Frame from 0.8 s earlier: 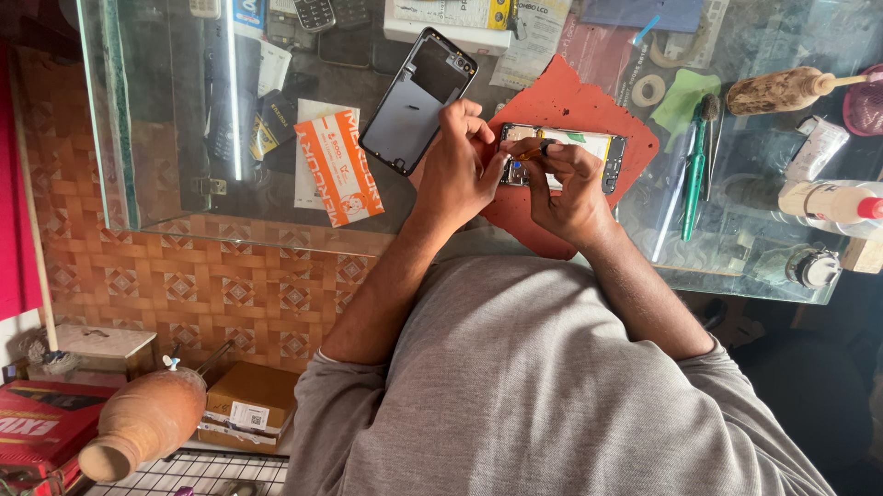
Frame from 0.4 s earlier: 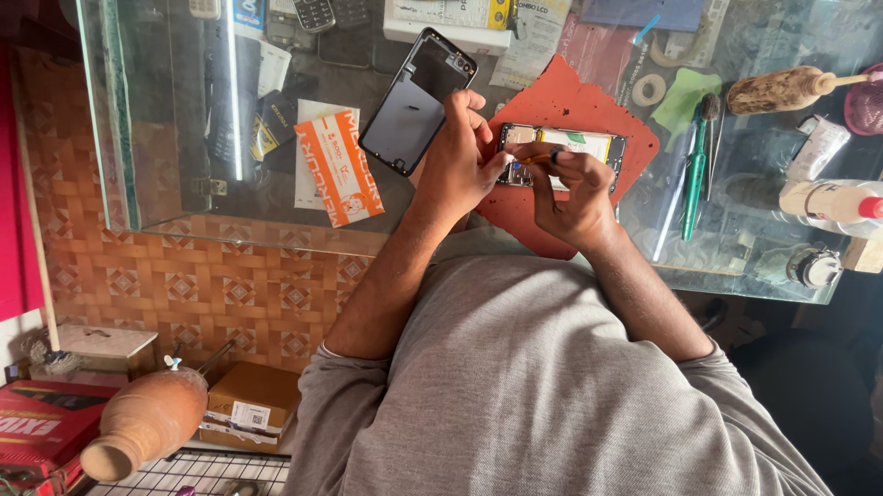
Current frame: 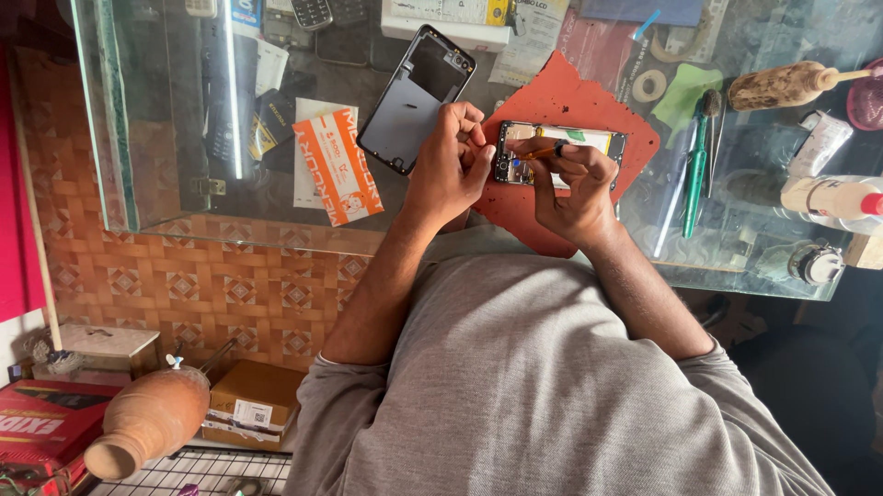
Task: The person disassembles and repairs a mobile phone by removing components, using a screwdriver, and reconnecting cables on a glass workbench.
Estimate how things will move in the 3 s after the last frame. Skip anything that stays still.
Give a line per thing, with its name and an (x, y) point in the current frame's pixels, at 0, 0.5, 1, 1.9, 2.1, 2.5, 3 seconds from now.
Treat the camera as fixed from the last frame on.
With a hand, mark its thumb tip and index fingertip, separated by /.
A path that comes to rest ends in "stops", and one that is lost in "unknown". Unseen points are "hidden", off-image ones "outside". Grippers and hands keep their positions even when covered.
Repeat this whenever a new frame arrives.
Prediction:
small orange screwdriver: (542, 153) (536, 150) (529, 149) (529, 153) (528, 155) (632, 96) (656, 101)
left hand: (490, 148)/(478, 116) (486, 146)/(477, 116) (411, 131)/(393, 118) (358, 119)/(352, 102) (378, 124)/(368, 105) (459, 143)/(446, 121) (587, 184)/(606, 138)
right hand: (533, 163)/(563, 151) (522, 158)/(554, 146) (512, 161)/(548, 142) (515, 157)/(549, 143) (518, 162)/(544, 140) (630, 112)/(643, 90) (674, 234)/(675, 238)

